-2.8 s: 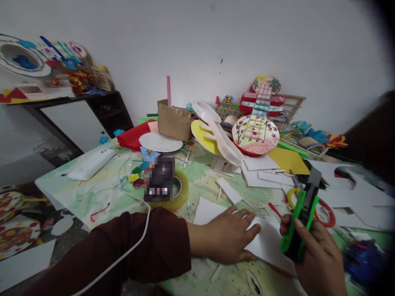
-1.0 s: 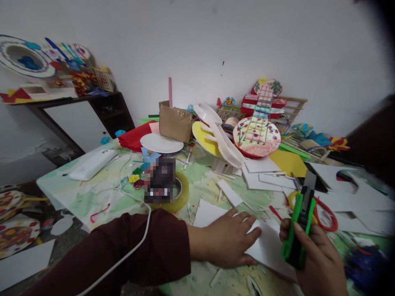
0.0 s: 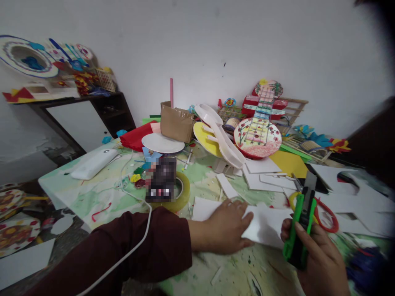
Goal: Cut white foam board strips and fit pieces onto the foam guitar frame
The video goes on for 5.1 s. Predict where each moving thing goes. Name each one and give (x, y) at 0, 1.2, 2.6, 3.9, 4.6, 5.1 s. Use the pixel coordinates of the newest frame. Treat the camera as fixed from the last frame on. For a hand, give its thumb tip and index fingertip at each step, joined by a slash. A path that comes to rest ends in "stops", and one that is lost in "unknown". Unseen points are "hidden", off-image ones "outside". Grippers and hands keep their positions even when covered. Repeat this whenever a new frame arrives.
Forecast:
green utility knife: (303, 218) (345, 222) outside (331, 221) (293, 222) (293, 222)
long white foam board strip: (252, 221) outside (274, 225) (283, 248) (302, 260) (302, 260)
left hand: (255, 246)/(253, 215) (278, 240)/(267, 224) (229, 186)/(229, 184) (253, 205)/(251, 204) (275, 236)/(260, 237) (274, 237)/(259, 239)
right hand: (293, 224)/(292, 220) (313, 221)/(328, 221) outside (300, 222)/(309, 226) (269, 233)/(277, 231) (272, 235)/(282, 232)

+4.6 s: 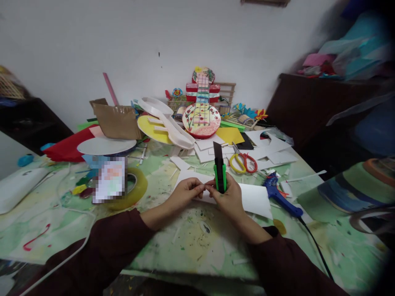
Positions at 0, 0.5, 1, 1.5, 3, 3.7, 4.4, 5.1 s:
green utility knife: (220, 172) (220, 172) (219, 173) (219, 173) (233, 166) (236, 169) (236, 169) (227, 170)
long white foam board strip: (227, 194) (227, 194) (227, 194) (223, 194) (215, 192) (216, 191) (206, 179) (201, 155)
left hand: (208, 186)/(202, 192) (208, 187)/(203, 194) (208, 187)/(201, 195) (210, 192)/(204, 200) (207, 204)/(209, 205) (192, 176)/(193, 168) (184, 170)/(184, 171) (193, 171)/(194, 170)
right hand: (206, 185)/(212, 183) (208, 186)/(214, 182) (207, 187)/(214, 183) (211, 185)/(213, 182) (218, 178)/(221, 177) (218, 176)/(223, 177) (220, 177)/(224, 174) (214, 178)/(217, 174)

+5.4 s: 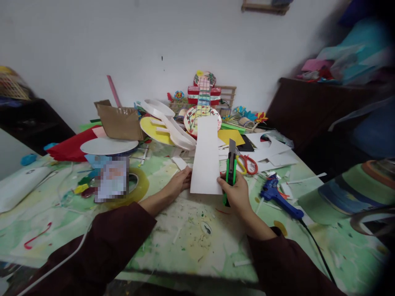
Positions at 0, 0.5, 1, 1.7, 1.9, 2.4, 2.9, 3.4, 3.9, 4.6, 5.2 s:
green utility knife: (231, 171) (228, 175) (223, 186) (239, 197) (227, 197) (221, 194) (217, 194) (218, 194) (238, 204) (262, 217) (239, 198)
long white foam board strip: (207, 156) (198, 168) (193, 198) (190, 199) stops
left hand: (194, 168)/(200, 172) (179, 162)/(181, 153) (210, 227)/(214, 214) (219, 237)/(219, 211) (218, 233)/(220, 211) (217, 232)/(220, 212) (217, 232)/(221, 211) (216, 233)/(219, 211) stops
right hand: (219, 178)/(222, 176) (217, 181)/(220, 178) (223, 203)/(223, 194) (237, 201)/(242, 209) (231, 203)/(227, 202) (224, 196)/(217, 186) (223, 199)/(215, 190) (224, 198)/(220, 196) (249, 211)/(239, 205) (274, 225)/(255, 216) (239, 203)/(234, 193)

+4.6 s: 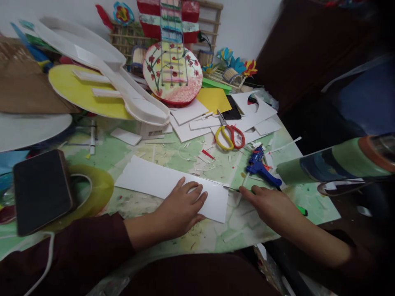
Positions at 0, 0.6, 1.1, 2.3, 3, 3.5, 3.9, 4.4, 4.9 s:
green utility knife: (247, 192) (225, 177) (224, 169) (238, 185) (269, 167) (237, 163) (219, 161) (214, 147) (215, 153)
long white foam board strip: (172, 186) (172, 186) (172, 185) (177, 185) (209, 185) (195, 198) (207, 206) (216, 213) (208, 190)
left hand: (203, 215)/(206, 196) (203, 217)/(206, 196) (203, 217)/(207, 196) (194, 212)/(198, 182) (210, 214)/(210, 170) (185, 165)/(180, 144) (190, 191)/(187, 176) (188, 186)/(168, 207) (182, 168)/(180, 170)
right hand: (258, 199)/(241, 190) (227, 184)/(221, 173) (235, 176)/(225, 166) (242, 199)/(240, 184) (271, 186)/(272, 167) unknown

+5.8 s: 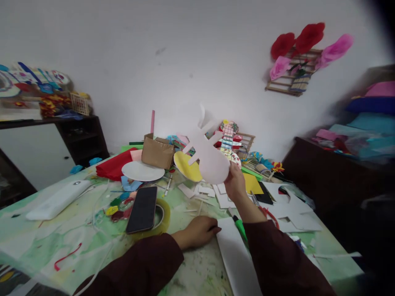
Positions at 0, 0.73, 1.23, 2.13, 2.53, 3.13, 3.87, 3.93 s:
white foam guitar frame: (203, 146) (256, 164) (252, 172) (304, 183) (292, 192) (296, 196) (289, 188) (290, 187)
yellow and pink guitar cutout: (188, 166) (188, 166) (188, 166) (190, 168) (188, 167) (190, 167) (212, 146) (214, 147)
left hand: (219, 231)/(214, 235) (226, 221)/(227, 217) (280, 239)/(275, 200) (175, 167)/(180, 168) (176, 167)/(181, 166) (180, 169)/(183, 168) (189, 154)/(192, 152) (190, 154)/(193, 151)
right hand: (229, 165)/(224, 161) (297, 214)/(285, 201) (298, 236)/(288, 219) (319, 222)/(318, 214) (305, 220)/(302, 214) (312, 223)/(307, 216) (289, 205)/(287, 205) (292, 206)/(292, 205)

